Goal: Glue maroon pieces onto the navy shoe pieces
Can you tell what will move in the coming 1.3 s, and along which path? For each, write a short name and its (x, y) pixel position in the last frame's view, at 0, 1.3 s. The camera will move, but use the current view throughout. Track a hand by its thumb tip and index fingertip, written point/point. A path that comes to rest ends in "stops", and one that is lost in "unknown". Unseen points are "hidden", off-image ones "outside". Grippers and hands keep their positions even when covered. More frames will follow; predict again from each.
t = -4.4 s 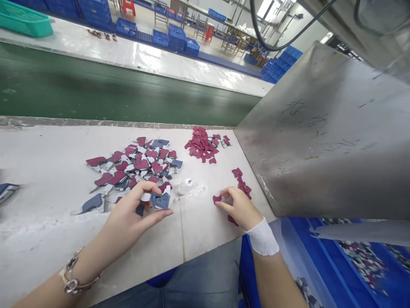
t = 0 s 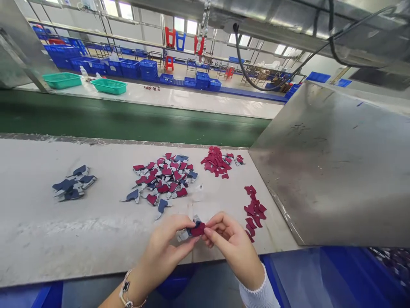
navy and grey shoe piece: (190, 229) (201, 246)
left hand: (192, 235)/(194, 226) (183, 265)/(200, 258)
right hand: (203, 227)/(206, 229) (205, 252)/(194, 239)

